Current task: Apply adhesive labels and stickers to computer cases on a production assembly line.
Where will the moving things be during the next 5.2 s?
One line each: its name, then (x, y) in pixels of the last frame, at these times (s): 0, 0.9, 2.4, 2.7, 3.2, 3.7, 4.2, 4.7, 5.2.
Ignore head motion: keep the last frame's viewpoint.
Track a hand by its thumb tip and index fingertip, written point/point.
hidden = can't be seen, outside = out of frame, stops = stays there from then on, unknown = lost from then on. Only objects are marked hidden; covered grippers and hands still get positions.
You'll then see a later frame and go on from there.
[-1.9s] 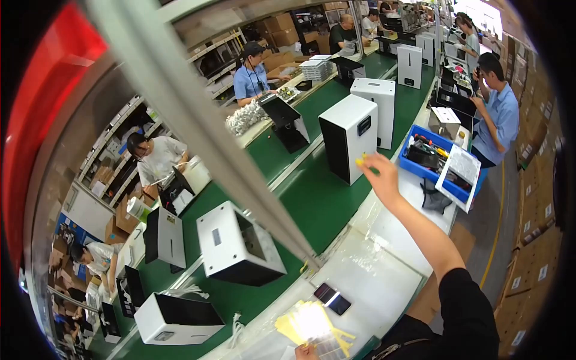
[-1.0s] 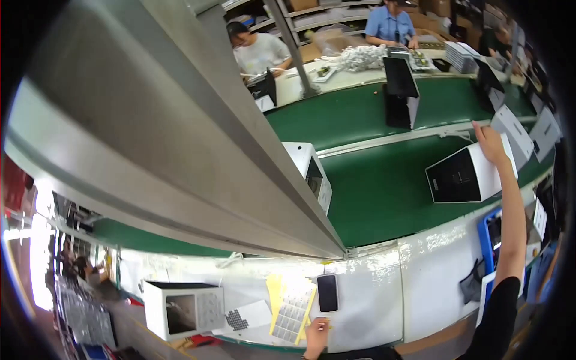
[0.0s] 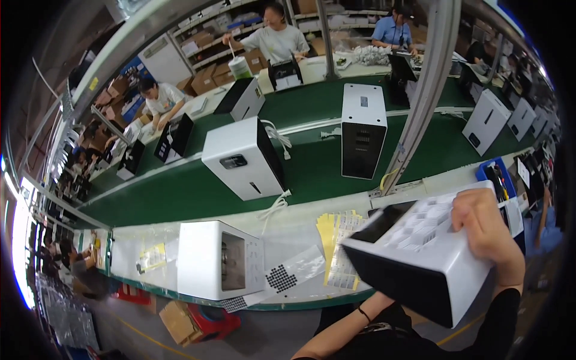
white and black appliance case: (421, 252) (306, 252) (311, 264) (312, 265) (326, 253) stops
white and black appliance case: (243, 159) (243, 159) (243, 159) (268, 150) (272, 157) (136, 195) (111, 260) (163, 249) (172, 250)
left hand: (395, 272)/(403, 271) (280, 247)/(273, 228) (291, 281)/(273, 250) (292, 284)/(270, 259) (211, 294)/(210, 290) (160, 233)/(166, 225) unknown
right hand: (459, 204)/(464, 228) (342, 246)/(340, 217) (304, 135)/(302, 126) (257, 121)/(268, 118) (252, 124)/(272, 131) (127, 144)/(154, 148) (107, 265)/(102, 250) (160, 220)/(168, 215) (171, 220)/(179, 217)

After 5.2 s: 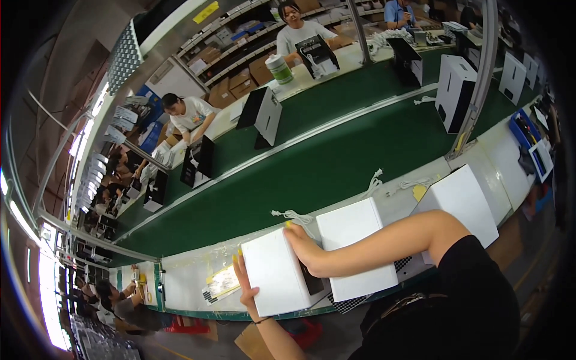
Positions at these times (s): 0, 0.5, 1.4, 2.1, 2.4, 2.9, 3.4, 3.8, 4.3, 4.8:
white and black appliance case: (356, 245) (356, 245) (350, 229) (343, 224) stops
white and black appliance case: (282, 270) (279, 272) (297, 265) stops
left hand: (255, 290)/(235, 256) (253, 290)/(241, 272) (345, 267)/(342, 252) (370, 291)/(372, 282) (362, 294)/(363, 286) (360, 289)/(363, 285) (364, 287)/(365, 282) (380, 277)/(374, 270) (308, 199)/(303, 183) (308, 200)/(309, 191)
right hand: (285, 230)/(285, 225) (369, 193)/(377, 177) (359, 203)/(359, 196) (413, 258)/(410, 248) (413, 254)/(410, 249) (412, 250)/(409, 247) (411, 273)/(410, 270) (410, 265)/(412, 260) (395, 241)/(398, 236) (393, 229)/(396, 224)

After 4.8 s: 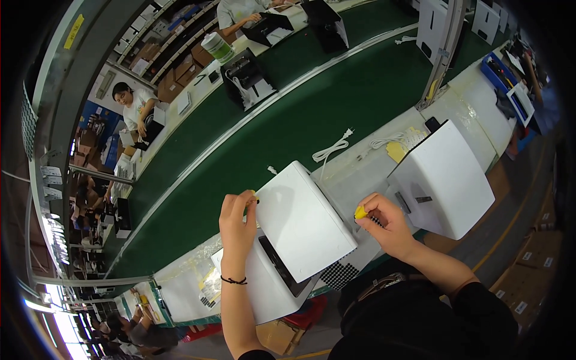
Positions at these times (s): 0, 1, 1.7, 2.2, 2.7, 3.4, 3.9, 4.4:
small round black adhesive pad: hidden hidden (298, 184) (337, 247) (335, 252) (334, 247) stops
left hand: (252, 203)/(250, 194) (260, 201)/(248, 186) (270, 279)/(246, 266) (297, 278)/(274, 273) (297, 280)/(287, 272) (301, 270)/(280, 255) (301, 272)/(282, 257) (301, 275)/(291, 264)
right hand: (361, 223)/(363, 217) (295, 178)/(292, 178) (305, 188)/(306, 180) (341, 251)/(343, 241) (340, 255)/(342, 246) (344, 249)/(339, 249) (332, 246)/(339, 200) (352, 233)/(355, 199)

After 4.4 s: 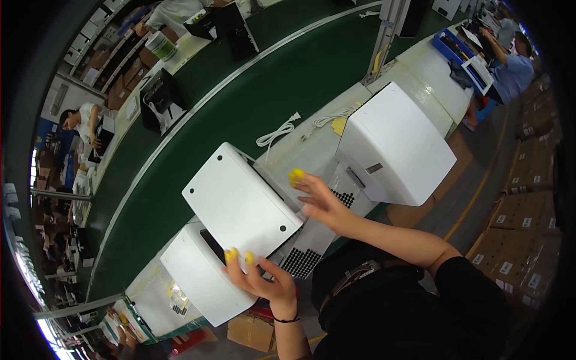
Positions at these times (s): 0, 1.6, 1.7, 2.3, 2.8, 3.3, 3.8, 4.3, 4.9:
small round black adhesive pad: hidden hidden hidden (375, 112) (380, 99) (385, 94) stops
small round black adhesive pad: hidden hidden hidden hidden hidden (415, 95) (393, 85) (400, 85) (403, 78)
left hand: (253, 264)/(238, 252) (330, 190)/(331, 176) (331, 188)/(330, 175) (358, 128)/(338, 109) (357, 112)/(356, 101) (356, 124)/(345, 103) (360, 116)/(334, 104) (354, 117)/(330, 105) (406, 183)/(383, 147)
right hand: (302, 211)/(300, 175) (352, 198)/(350, 190) (351, 197)/(349, 191) (343, 200)/(343, 196) (422, 197)/(422, 188) (414, 109)/(415, 102) (394, 91)/(396, 86) (414, 96)/(410, 89) (452, 150)/(451, 141)

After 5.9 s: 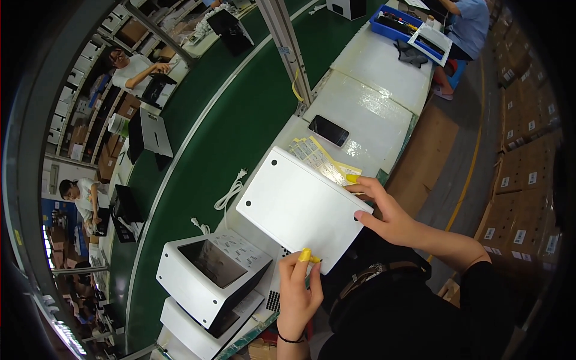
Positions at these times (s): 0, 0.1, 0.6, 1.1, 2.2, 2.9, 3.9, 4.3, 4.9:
small round black adhesive pad: (356, 218) (350, 201) stops
small round black adhesive pad: (320, 261) (322, 260) (327, 259) (327, 254) (332, 231) stops
left hand: (315, 268)/(305, 249) (318, 266)/(312, 247) (337, 280)/(345, 266) (328, 258)/(276, 245) (295, 261)/(291, 250) (300, 252)/(301, 243) (301, 247)/(300, 241) (307, 252)/(300, 247) (304, 255)/(295, 252)
right hand: (357, 216)/(354, 180) (358, 215)/(355, 179) (358, 215)/(357, 180) (360, 212)/(359, 178) (304, 241)/(299, 236) (306, 230)/(301, 224) (308, 225)/(301, 219) stops

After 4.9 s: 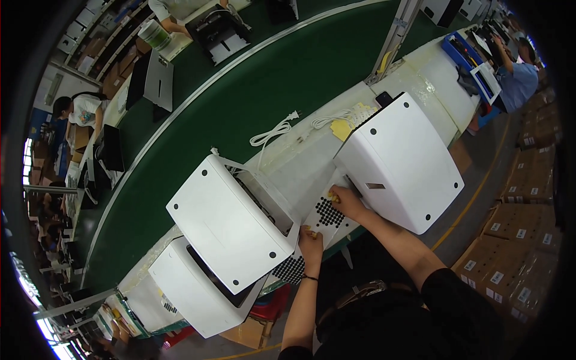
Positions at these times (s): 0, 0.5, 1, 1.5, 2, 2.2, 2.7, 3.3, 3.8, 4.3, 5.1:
small round black adhesive pad: hidden hidden hidden hidden (152, 281) (158, 270) (158, 272) (159, 272) (158, 268) (161, 268) (164, 259)
small round black adhesive pad: hidden hidden hidden hidden hidden hidden hidden (310, 180) (312, 180) (311, 180) (171, 251)
left hand: (317, 235)/(308, 228) (322, 256)/(310, 248) (317, 256)/(306, 249) (317, 274)/(299, 262) (152, 285)/(140, 287) (156, 274)/(145, 273) (161, 277)/(155, 274) (161, 275)/(147, 274) (157, 271)/(145, 272) (161, 273)/(151, 272) (161, 262)/(149, 260)
right hand: (333, 204)/(332, 195) (339, 203)/(340, 194) (340, 201)/(340, 195) (338, 198)/(337, 196) (334, 200)/(335, 196) (329, 200)/(330, 195) (324, 192)/(325, 187) (314, 181)/(316, 176) (316, 183)/(319, 178) (314, 181)/(317, 176) (175, 253)/(173, 245)

